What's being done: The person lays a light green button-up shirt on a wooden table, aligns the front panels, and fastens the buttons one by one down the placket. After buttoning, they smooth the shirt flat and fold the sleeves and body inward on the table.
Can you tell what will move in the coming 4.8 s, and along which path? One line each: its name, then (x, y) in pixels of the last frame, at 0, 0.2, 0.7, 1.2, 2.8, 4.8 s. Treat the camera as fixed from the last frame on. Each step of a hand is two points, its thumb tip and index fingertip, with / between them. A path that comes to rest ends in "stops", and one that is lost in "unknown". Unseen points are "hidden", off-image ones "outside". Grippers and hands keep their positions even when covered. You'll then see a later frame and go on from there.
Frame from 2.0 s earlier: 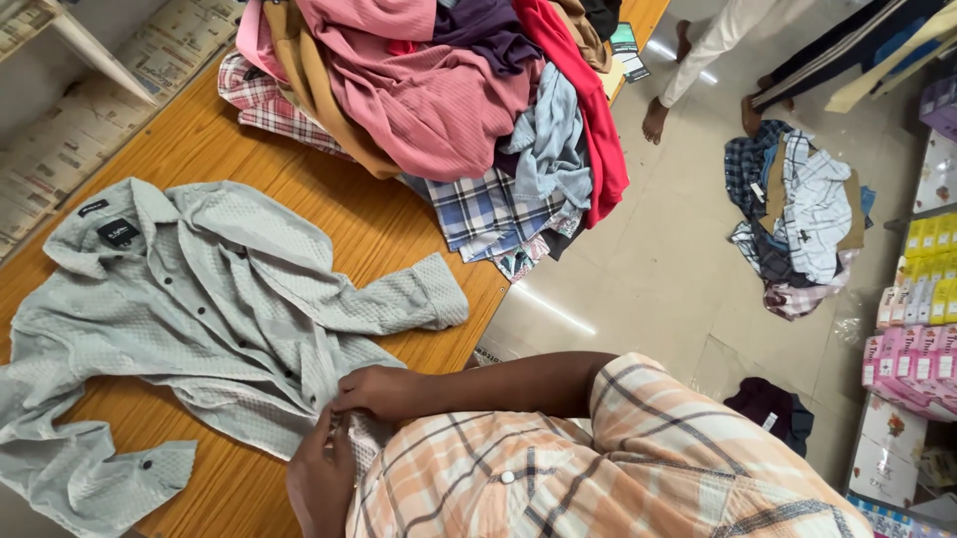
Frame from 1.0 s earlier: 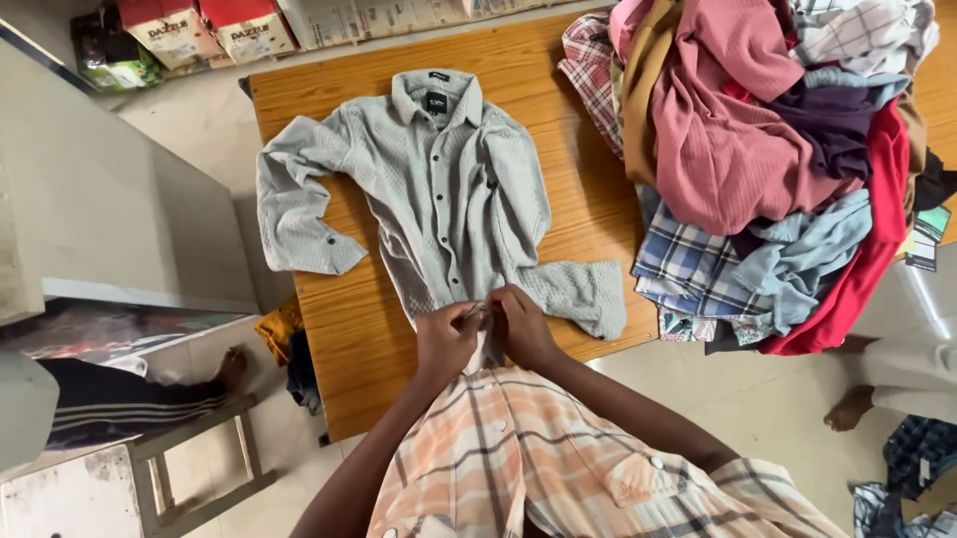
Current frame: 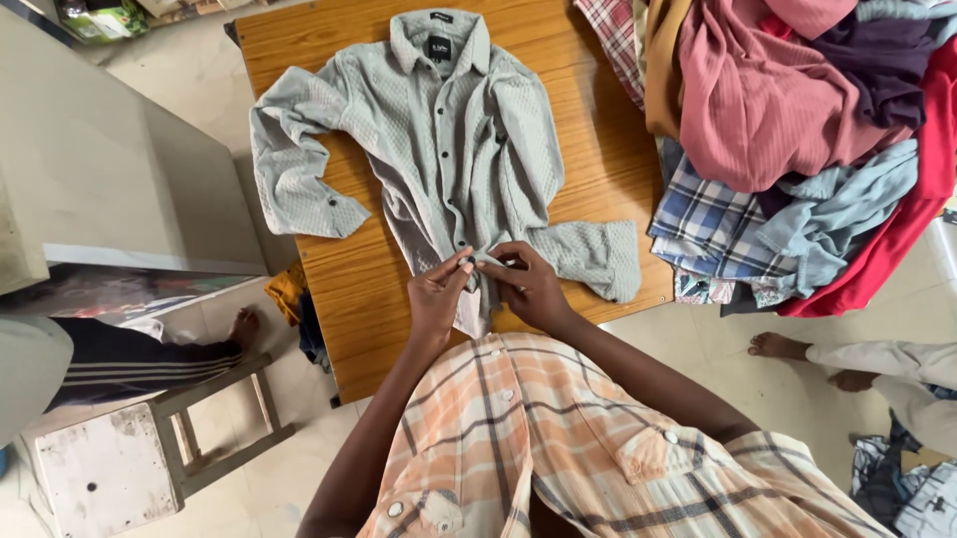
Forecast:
light green button-up shirt: (452, 167) (450, 167) (470, 193) (463, 200) outside (547, 186)
left hand: (469, 267)/(468, 249) (468, 268)/(470, 255) (447, 271)/(449, 263) (356, 125)/(324, 75) outside unknown
right hand: (501, 280)/(478, 266) (497, 280)/(477, 269) (517, 248)/(517, 247) (533, 153)/(549, 131) outside (541, 213)/(553, 170)

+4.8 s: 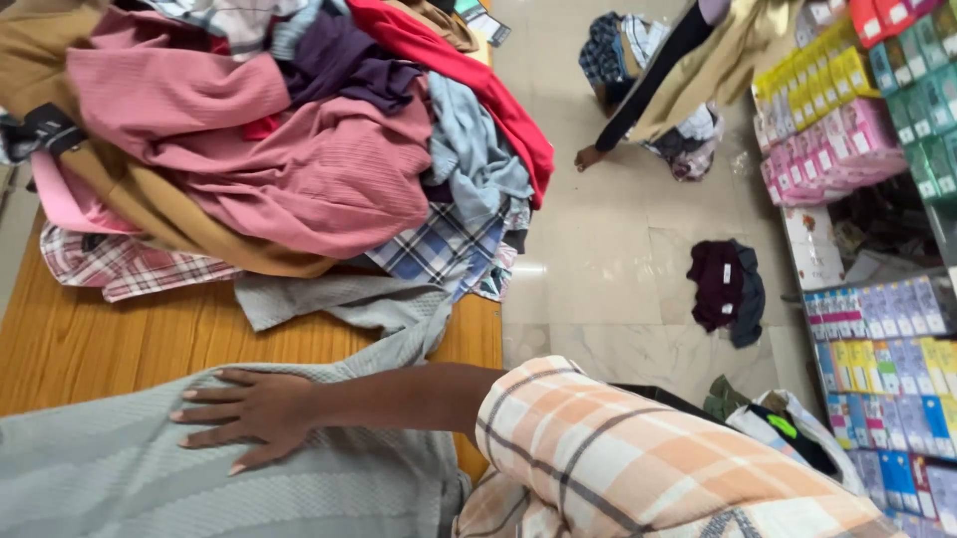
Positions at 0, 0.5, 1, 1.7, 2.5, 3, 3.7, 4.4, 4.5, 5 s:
light green button-up shirt: (194, 471) (184, 489) outside outside outside outside outside outside outside outside
right hand: (234, 472)/(181, 445) (195, 456)/(141, 423) (337, 407)/(325, 398) (325, 488)/(340, 476) (335, 497)/(311, 463) (342, 407)/(339, 386) (320, 293)/(314, 263) (357, 463)/(293, 454) (395, 473)/(339, 463) outside

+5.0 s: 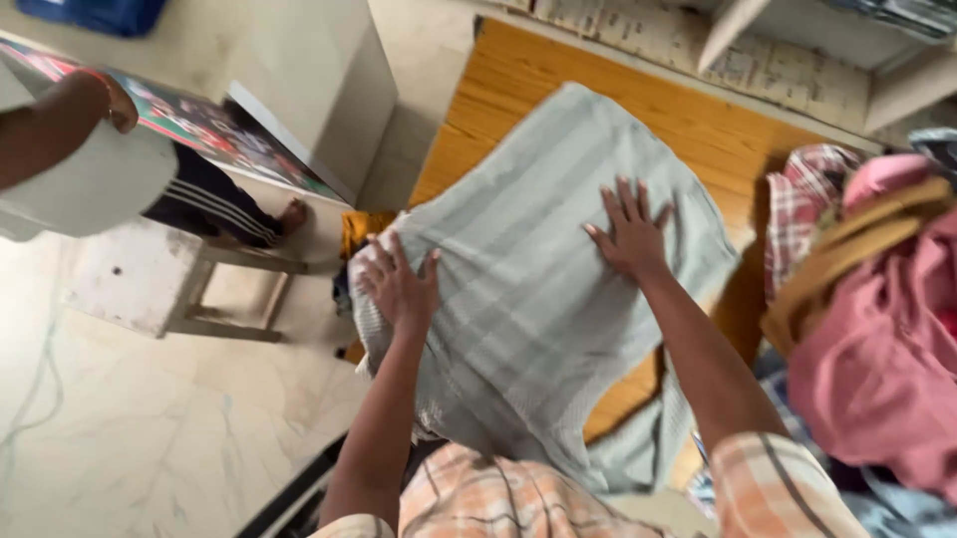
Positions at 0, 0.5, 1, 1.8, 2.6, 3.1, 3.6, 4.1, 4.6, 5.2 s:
light green button-up shirt: (538, 276) (560, 222) (560, 191) (576, 192) (603, 186) (608, 186) (577, 232) (562, 244) (572, 283) (559, 289)
left hand: (435, 251)/(387, 232) (484, 124)/(450, 87) (501, 68)/(478, 57) (522, 88)/(498, 42) (447, 189)/(433, 203) (452, 227)/(444, 224) (408, 322)/(407, 321) (382, 402)/(381, 397) (364, 368)/(357, 366) (508, 202)/(492, 161)
right hand: (589, 228)/(606, 186) (620, 206)/(655, 175) (623, 190)/(661, 166) (631, 195)/(671, 168) (731, 313)/(746, 297) (758, 318)/(755, 321) (727, 384)/(725, 382) (723, 388)/(724, 386) (762, 414)/(766, 415) (682, 227)/(716, 205)

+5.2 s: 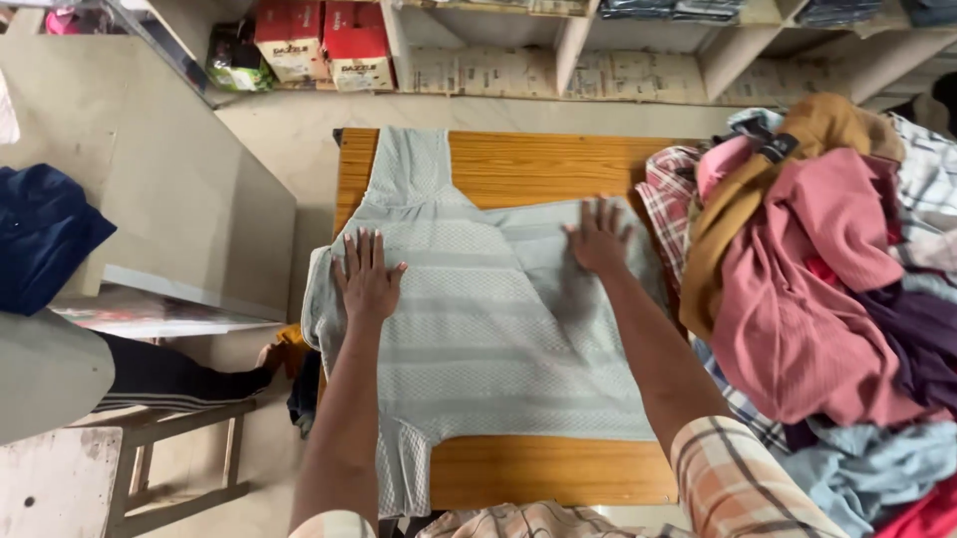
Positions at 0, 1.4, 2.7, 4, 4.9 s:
light green button-up shirt: (486, 321) (472, 272) (469, 261) (492, 297) (512, 299)
left hand: (405, 264)/(377, 234) (401, 397)/(365, 363) (342, 360)/(340, 372) (344, 339)/(347, 337) (379, 348)/(381, 344)
right hand: (565, 228)/(585, 199) (617, 367)/(644, 336) (650, 350)/(648, 349) (669, 339)/(665, 342) (438, 438)/(439, 428)

